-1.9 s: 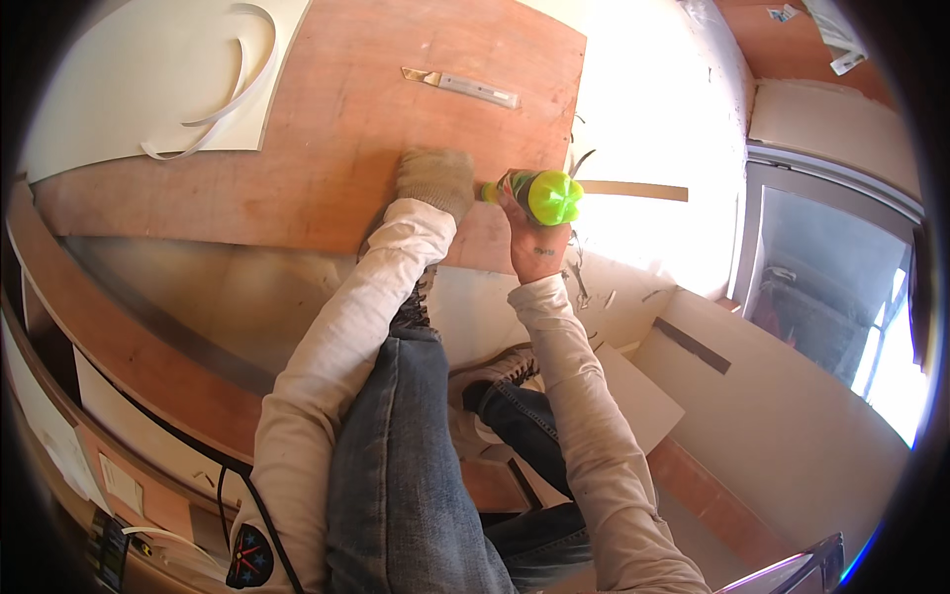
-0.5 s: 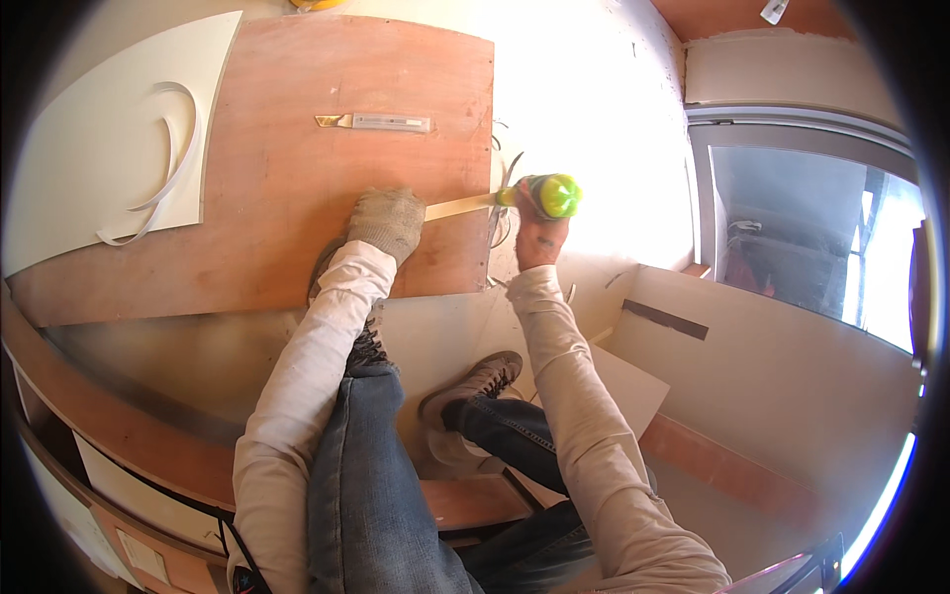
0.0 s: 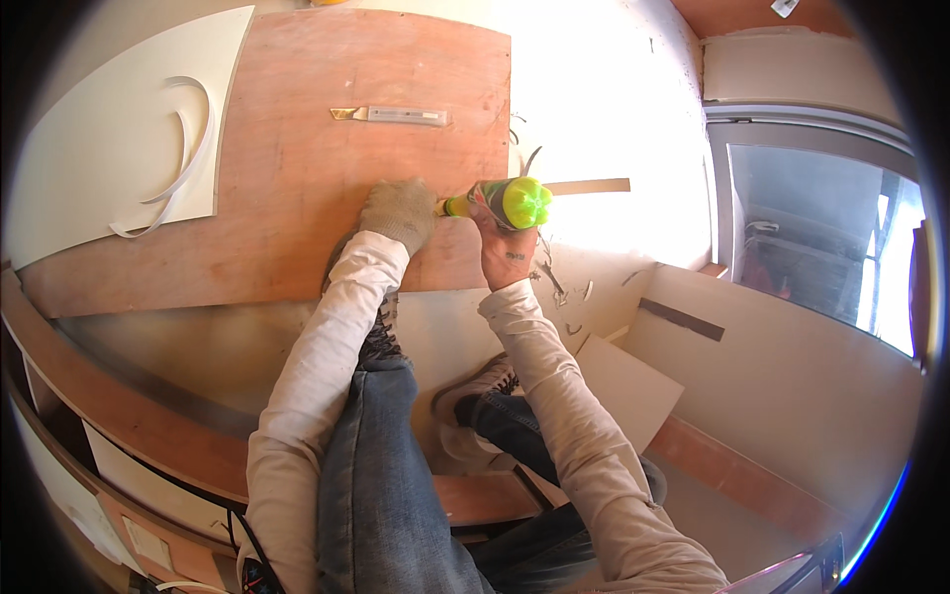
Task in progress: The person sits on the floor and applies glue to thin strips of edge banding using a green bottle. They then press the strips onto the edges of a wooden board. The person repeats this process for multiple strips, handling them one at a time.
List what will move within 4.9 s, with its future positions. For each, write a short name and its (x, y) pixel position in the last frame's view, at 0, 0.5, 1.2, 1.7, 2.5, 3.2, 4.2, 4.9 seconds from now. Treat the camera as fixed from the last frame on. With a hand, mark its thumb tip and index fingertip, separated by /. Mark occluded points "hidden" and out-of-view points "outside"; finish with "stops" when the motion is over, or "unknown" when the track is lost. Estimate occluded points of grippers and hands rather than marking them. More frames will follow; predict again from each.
green glue bottle: (505, 203) (512, 195) (721, 398) (722, 333) (712, 258) (708, 233) stops
cream edge banding strip: (558, 187) (566, 186) (520, 198) (401, 230) (344, 302) hidden (172, 593) (202, 586)
left hand: (429, 212)/(422, 203) (441, 217)/(431, 196) (432, 209)/(421, 202) (272, 197)/(261, 204) (301, 336)/(267, 295) unknown
right hand: (476, 206)/(485, 193) (481, 198)/(490, 186) (724, 382)/(719, 360) (713, 327)/(708, 304) (708, 259)/(702, 236) (704, 238)/(695, 219) (701, 235)/(700, 215) (701, 233)/(701, 214)

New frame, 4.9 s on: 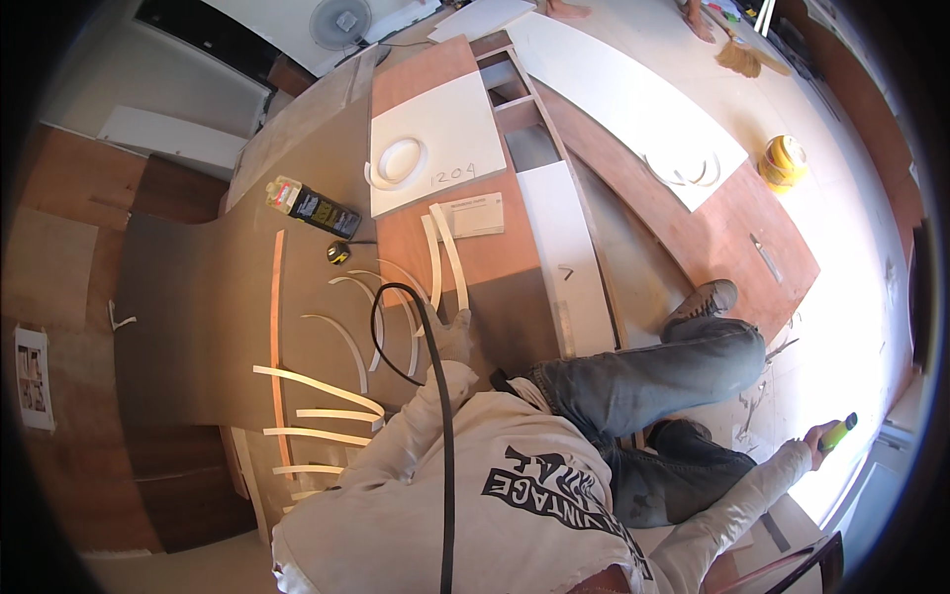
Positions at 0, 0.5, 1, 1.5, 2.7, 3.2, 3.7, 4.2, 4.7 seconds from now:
green glue bottle: (836, 434) (830, 440) (826, 444) (820, 454) (726, 412) stops
white edge banding strip: (704, 181) (704, 181) (704, 181) (704, 181) (732, 249) (814, 267) (839, 362) (803, 391) (821, 420)
left hand: (465, 314)/(427, 306) (567, 296)/(602, 340) (609, 277)/(601, 267) (642, 226)/(631, 217) (722, 218)/(715, 219) (795, 293)/(786, 287) (860, 315)/(848, 301) (833, 392)/(813, 374) (809, 434)/(822, 422)
right hand: (833, 445)/(839, 433) (826, 447)/(831, 435) (821, 454)/(825, 443) (809, 470)/(813, 459) (703, 407)/(708, 398) (695, 370)/(702, 356) (816, 353)/(818, 348) (796, 385)/(792, 388) (801, 421)/(805, 403)

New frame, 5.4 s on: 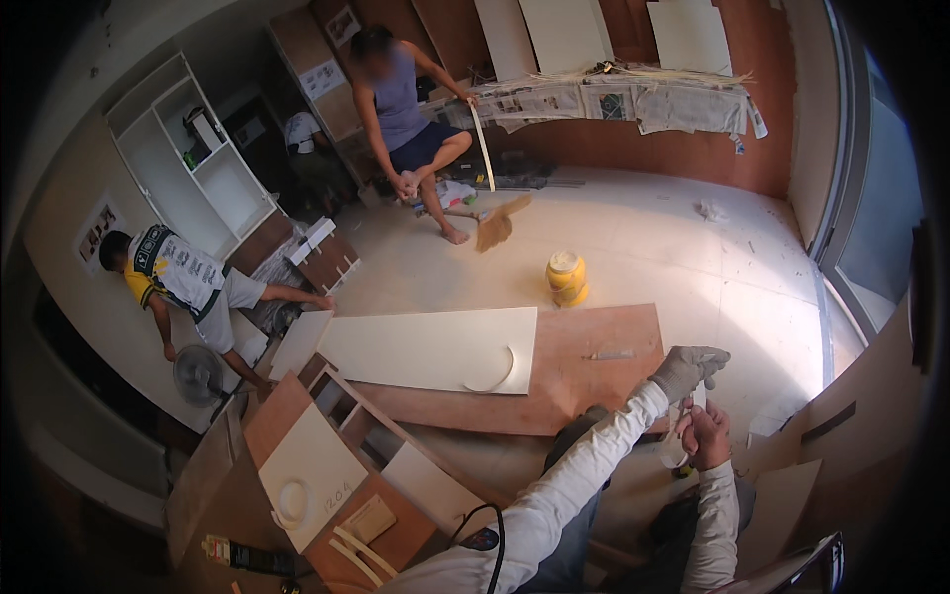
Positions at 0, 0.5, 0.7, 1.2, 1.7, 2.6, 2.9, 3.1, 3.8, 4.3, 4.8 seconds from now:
white edge banding strip: (698, 404) (696, 404) (696, 408) (688, 400) (711, 397) (729, 401) (735, 395) (741, 382) (839, 378) (743, 397) (739, 387)
left hand: (716, 364)/(724, 355) (710, 348)/(710, 346) (717, 356)/(721, 333) (705, 337)/(705, 346) (720, 376)/(727, 362) (730, 403)/(732, 379) (734, 393)/(731, 399) (724, 368)/(729, 369) (686, 334)/(675, 321) (725, 417)/(723, 405) (706, 395)/(705, 388)
right hand: (697, 404)/(686, 405) (694, 409)/(683, 410) (694, 407)/(682, 407) (687, 410)/(677, 411) (711, 399)/(708, 393) (744, 393)/(734, 393) (749, 395)/(738, 391) (760, 392)/(748, 390) (881, 376)/(864, 367) (781, 372)/(776, 376) (796, 377)/(794, 381)

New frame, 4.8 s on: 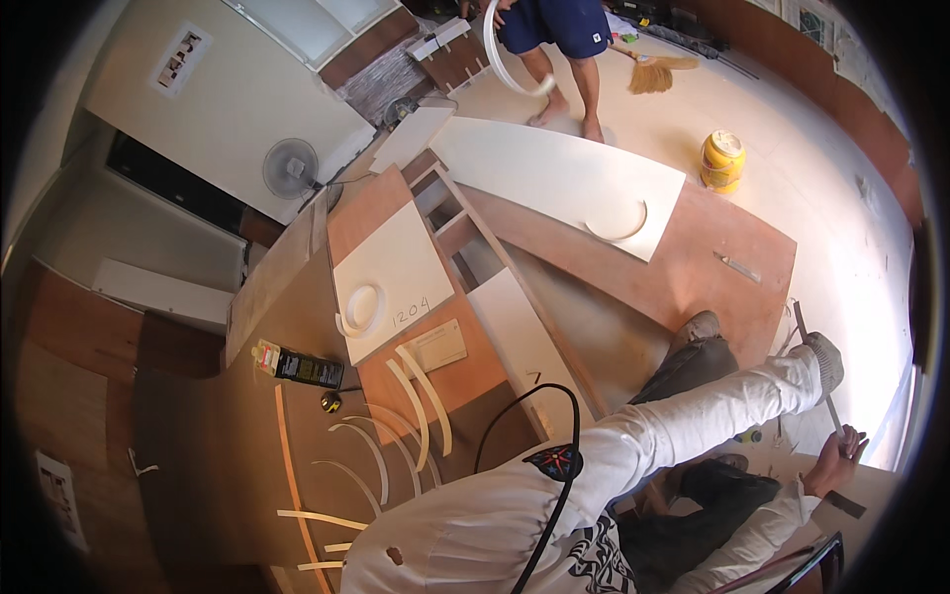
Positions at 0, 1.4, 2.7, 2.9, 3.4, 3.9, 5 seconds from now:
white edge banding strip: (827, 398) (819, 396) (819, 398) (818, 402) (827, 386) (864, 406) (855, 408)
left hand: (807, 385)/(809, 376) (786, 335)/(789, 322) (788, 364)/(790, 357) (789, 364)/(791, 358) (796, 345)/(796, 346) (810, 362)/(809, 358) (846, 344)/(827, 358)
right hand: (863, 438)/(860, 440) (865, 444)/(861, 447) (865, 445)/(862, 449) (864, 449)/(862, 449) (862, 447)/(864, 441) (847, 384)/(841, 378) (841, 376)/(824, 398)

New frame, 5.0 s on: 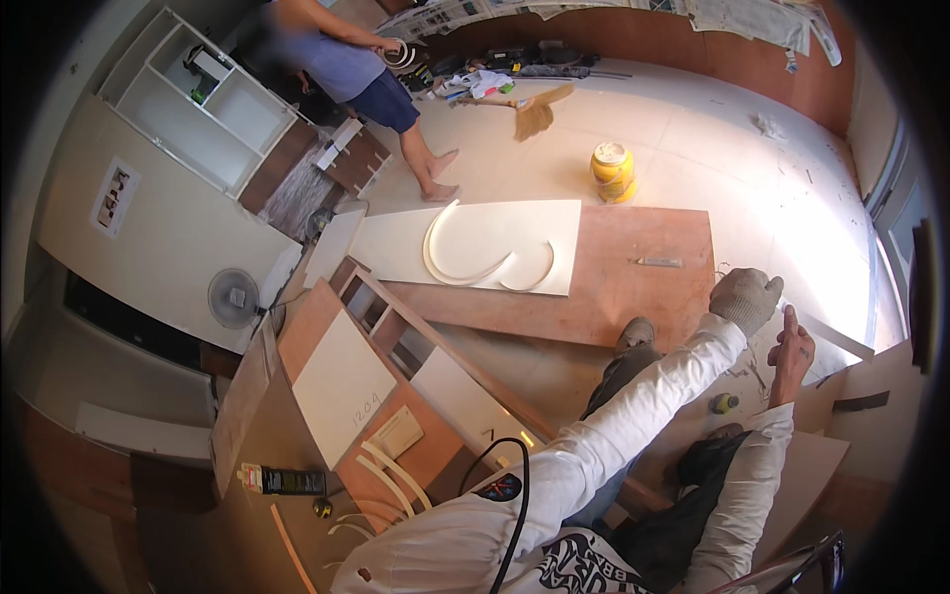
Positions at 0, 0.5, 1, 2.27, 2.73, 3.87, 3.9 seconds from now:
white edge banding strip: (816, 327) (767, 295) (789, 297) (761, 356) (757, 348) stops
left hand: (776, 279)/(764, 302) (766, 252)/(761, 281) (796, 277)/(793, 249) (787, 314)/(795, 309) (786, 306)/(800, 297) (764, 287)/(771, 269) (764, 284)/(770, 264)
right hand: (790, 308)/(782, 336) (773, 308)/(772, 300) (787, 312)/(772, 327) (778, 317)/(764, 321) (776, 321)/(767, 317) (748, 319)/(747, 323) (747, 320)/(745, 324)

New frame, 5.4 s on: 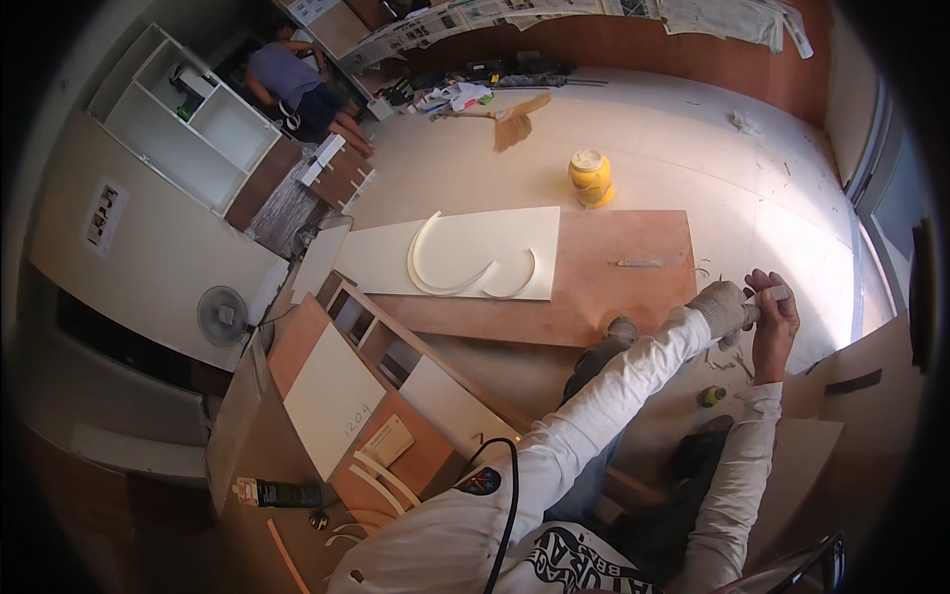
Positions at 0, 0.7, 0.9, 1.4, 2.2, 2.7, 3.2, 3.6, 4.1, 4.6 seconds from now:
white edge banding strip: (766, 297) (778, 302) (780, 304) (797, 299) (801, 282) (804, 301) (783, 327) (776, 301) (782, 292) (788, 298)
left hand: (758, 318)/(742, 324) (732, 295)/(713, 293) (721, 289)/(704, 286) (750, 313)/(742, 317) (762, 318)/(758, 318) (748, 334)/(740, 343) (722, 329)/(717, 335) (719, 290)/(721, 281) (723, 281)/(727, 249) (732, 274)/(739, 257)
right hand: (768, 289)/(771, 268) (841, 317)/(839, 300) (856, 333)/(856, 321) (816, 303)/(819, 283) (778, 289)/(785, 275) (800, 293)/(805, 284) (841, 321)/(840, 314) (852, 331)/(847, 323) (829, 317)/(829, 304) (792, 300)/(784, 291)

